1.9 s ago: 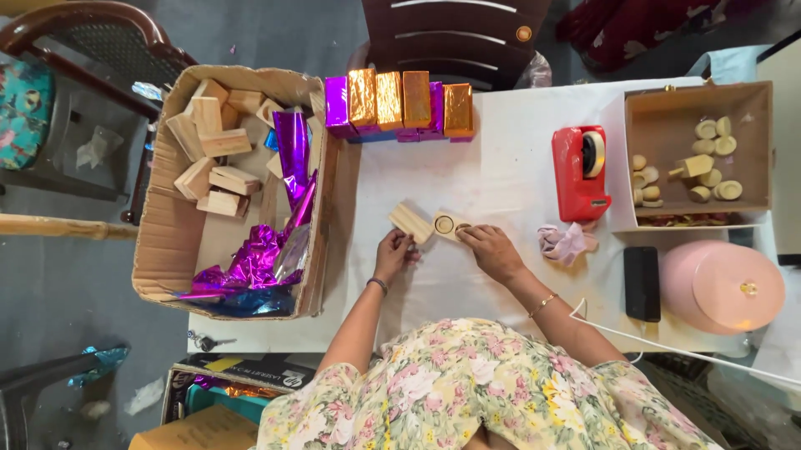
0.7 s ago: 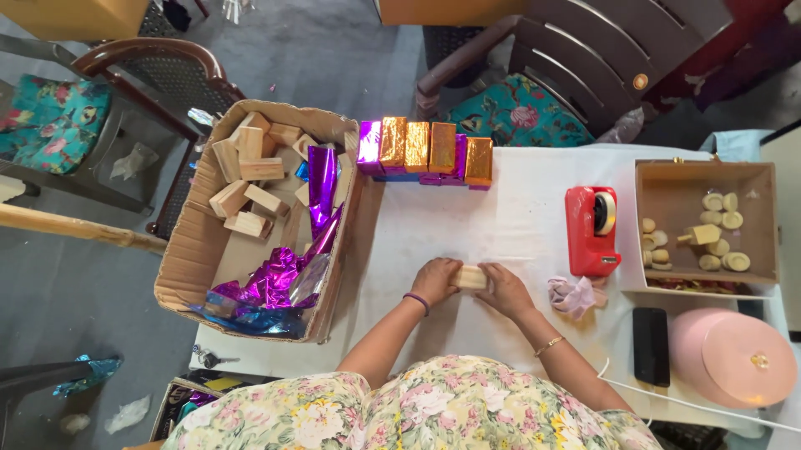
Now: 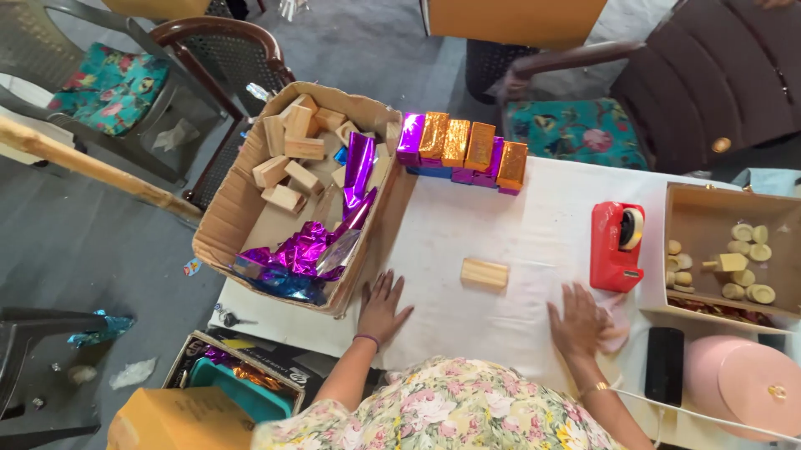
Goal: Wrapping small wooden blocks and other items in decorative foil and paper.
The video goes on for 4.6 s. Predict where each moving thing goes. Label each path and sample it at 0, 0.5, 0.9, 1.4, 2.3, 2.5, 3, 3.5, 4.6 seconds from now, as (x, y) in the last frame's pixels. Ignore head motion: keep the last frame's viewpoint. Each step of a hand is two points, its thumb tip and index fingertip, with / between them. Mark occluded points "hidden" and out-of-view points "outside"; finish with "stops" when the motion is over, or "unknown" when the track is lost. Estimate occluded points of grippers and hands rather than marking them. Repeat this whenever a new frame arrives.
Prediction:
plain wooden block: (484, 274) (484, 274) (484, 274) (484, 274) (493, 278) (484, 273) (495, 276) (496, 279) (511, 284)
pale pink cloth: (611, 323) (562, 289) (490, 258) (488, 263) (491, 267) (496, 262) (482, 261) (490, 266) (481, 275)
left hand: (412, 308)/(400, 276) (405, 301)/(378, 272) (395, 319)/(390, 291) (402, 321)/(397, 293) (478, 294)/(473, 264) (485, 296)/(480, 262) (475, 292)/(476, 267) (486, 295)/(485, 272) (477, 291)/(483, 249)
right hand: (549, 304)/(566, 284) (562, 294)/(563, 281) (486, 281)/(495, 258) (494, 292)/(493, 264) (496, 295)/(492, 274) (499, 287)/(497, 268) (480, 283)/(479, 265) (493, 289)/(493, 269) (483, 300)/(477, 274)

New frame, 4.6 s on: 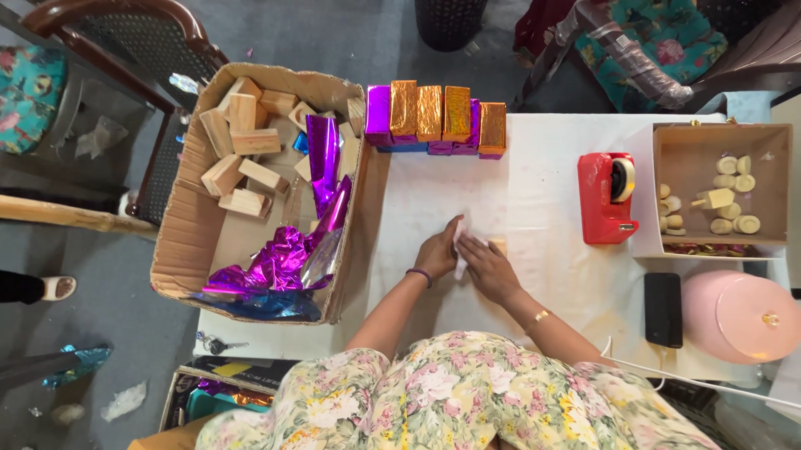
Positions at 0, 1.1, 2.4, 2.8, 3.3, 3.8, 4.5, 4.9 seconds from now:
pale pink cloth: (462, 245) (459, 248) (576, 258) stops
purple and silver foil sheet: (322, 153) (322, 153) (322, 153) (322, 153) (322, 153) (301, 140) (362, 204) (437, 238)
small blue foil scrap: (300, 144) (300, 144) hidden (282, 120) (292, 167) (295, 176) (303, 203) (303, 203)
left hand: (459, 258)/(460, 215) (466, 264)/(457, 216) (299, 148)/(295, 147) (267, 117)/(271, 131) (293, 180)/(287, 181) (304, 183)/(296, 185) (332, 181)/(350, 176) (429, 232)/(427, 226)
right hand: (467, 268)/(458, 243) (467, 267)/(460, 237) (553, 294)/(550, 281) (536, 277)/(533, 268) (519, 287)/(514, 277) (531, 295)/(527, 285) (475, 268)/(474, 246) (468, 236)/(472, 212)

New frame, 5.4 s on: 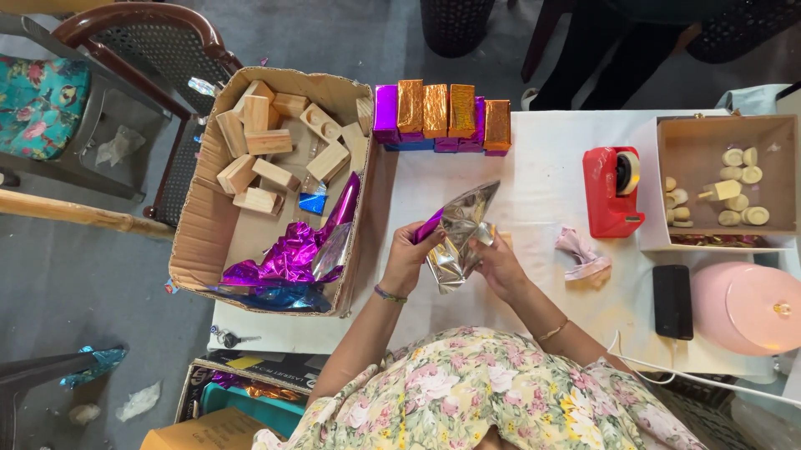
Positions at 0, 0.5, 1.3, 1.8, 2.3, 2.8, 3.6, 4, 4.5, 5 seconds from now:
purple and silver foil sheet: (457, 233) (460, 217) (477, 247) (473, 254) (473, 262) (466, 238) (472, 227) (456, 222) (443, 228) (454, 246)
crumpled purple foil sheet: (284, 256) (284, 256) (284, 256) (284, 256) (284, 256) (284, 256) (288, 237) stops
left hand: (443, 233)/(443, 231) (429, 224)/(429, 221) (463, 239)/(448, 218) (462, 232)/(471, 218) (479, 238)/(488, 212) (422, 226)/(415, 221) (286, 236)/(283, 231) (389, 228)/(370, 198) (434, 234)/(419, 197) (438, 284)/(442, 274)
right hand: (475, 242)/(475, 225) (494, 229)/(511, 199) (496, 231)/(510, 209) (511, 226)/(509, 216) (503, 234)/(513, 214) (517, 217)/(520, 220) (533, 213)/(535, 211) (502, 216)/(505, 202) (486, 220)/(486, 219) (487, 216)/(493, 202)

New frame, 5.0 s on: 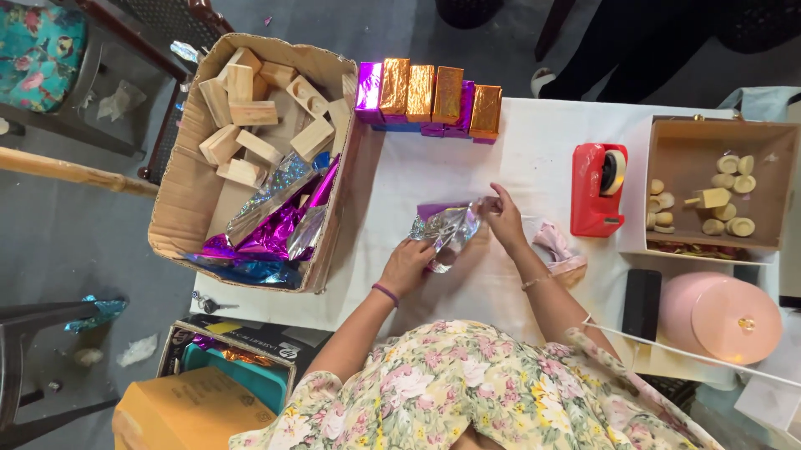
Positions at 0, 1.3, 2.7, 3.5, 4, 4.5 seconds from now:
plain wooden block: hidden (430, 219) (463, 235) (463, 240) (463, 236) (480, 229)
purple and silver foil sheet: (447, 230) (451, 198) (461, 238) (461, 238) (462, 238) (467, 216)
left hand: (427, 268)/(431, 257) (458, 279)/(457, 240) (469, 307)/(490, 287) (467, 228)/(461, 201) (448, 291)/(455, 273) (463, 225)/(462, 223)
right hand: (482, 201)/(491, 186) (437, 240)/(441, 217) (475, 253)/(481, 225) (476, 258)/(478, 228) (486, 244)/(489, 224) (488, 239)/(487, 214)

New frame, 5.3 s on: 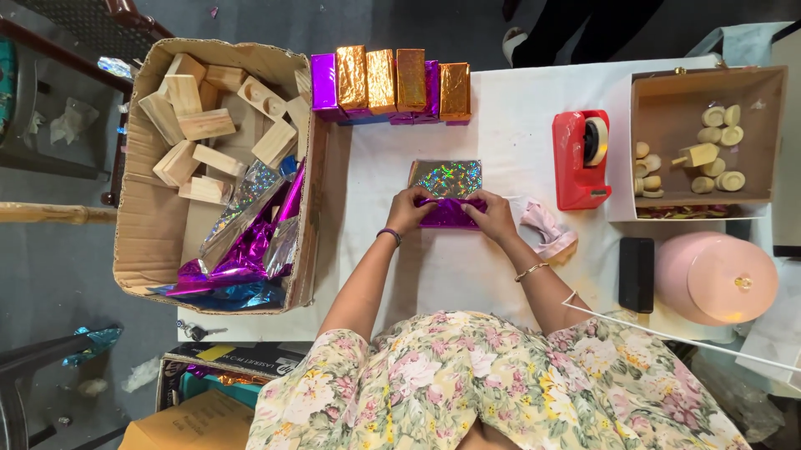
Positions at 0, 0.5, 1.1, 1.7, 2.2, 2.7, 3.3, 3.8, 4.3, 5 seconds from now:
purple and silver foil sheet: (447, 194) (446, 196) (446, 195) (444, 193) (446, 204) (457, 214) (459, 212) (458, 208) (454, 204) (451, 208)
strip of clear tape: hidden hidden hidden hidden hidden hidden (599, 180) (602, 182) (595, 202) (451, 256)
left hand: (436, 204)/(432, 200) (441, 236)/(443, 205) (435, 230)/(437, 209) (436, 232)/(435, 202) (434, 229)/(433, 210) (437, 225)/(441, 206) (437, 229)/(437, 210) (437, 226)/(445, 201) stops
right hand: (464, 205)/(468, 201) (462, 207)/(466, 201) (457, 235)/(454, 205) (460, 230)/(454, 207) (459, 232)/(454, 205) (505, 190)/(508, 180) (600, 179)/(606, 181) (604, 181)/(607, 179) (596, 196)/(605, 193) (448, 261)/(445, 258)

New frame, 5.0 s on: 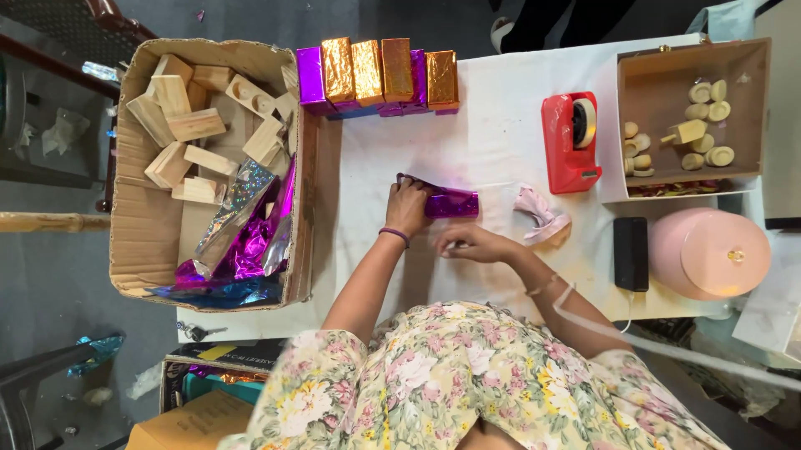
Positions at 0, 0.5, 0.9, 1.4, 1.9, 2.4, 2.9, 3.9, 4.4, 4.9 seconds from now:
plain wooden block: (448, 205) (445, 211) (446, 216) (448, 216) (447, 216) (447, 215) (446, 211) (445, 212) (438, 213) (431, 196)
strip of clear tape: (447, 249) (431, 194) (437, 204) (433, 205) (431, 206) (433, 205) hidden hidden hidden hidden
left hand: (431, 214)/(432, 195) (429, 225)/(429, 204) (430, 231)/(431, 208) (431, 231)/(432, 208) (431, 231)/(433, 207) (429, 232)/(432, 207) (433, 226)/(430, 201) (420, 230)/(420, 220) (421, 233)/(422, 213) (411, 201)/(412, 200)
right hand: (444, 254)/(441, 251) (440, 195)/(437, 194) (446, 203)/(444, 200) (442, 203)/(441, 204) (441, 207)/(438, 204) (437, 204)/(438, 193) (454, 188)/(460, 145) (476, 215)/(472, 208) (458, 230)/(445, 201) (449, 196)/(446, 193)

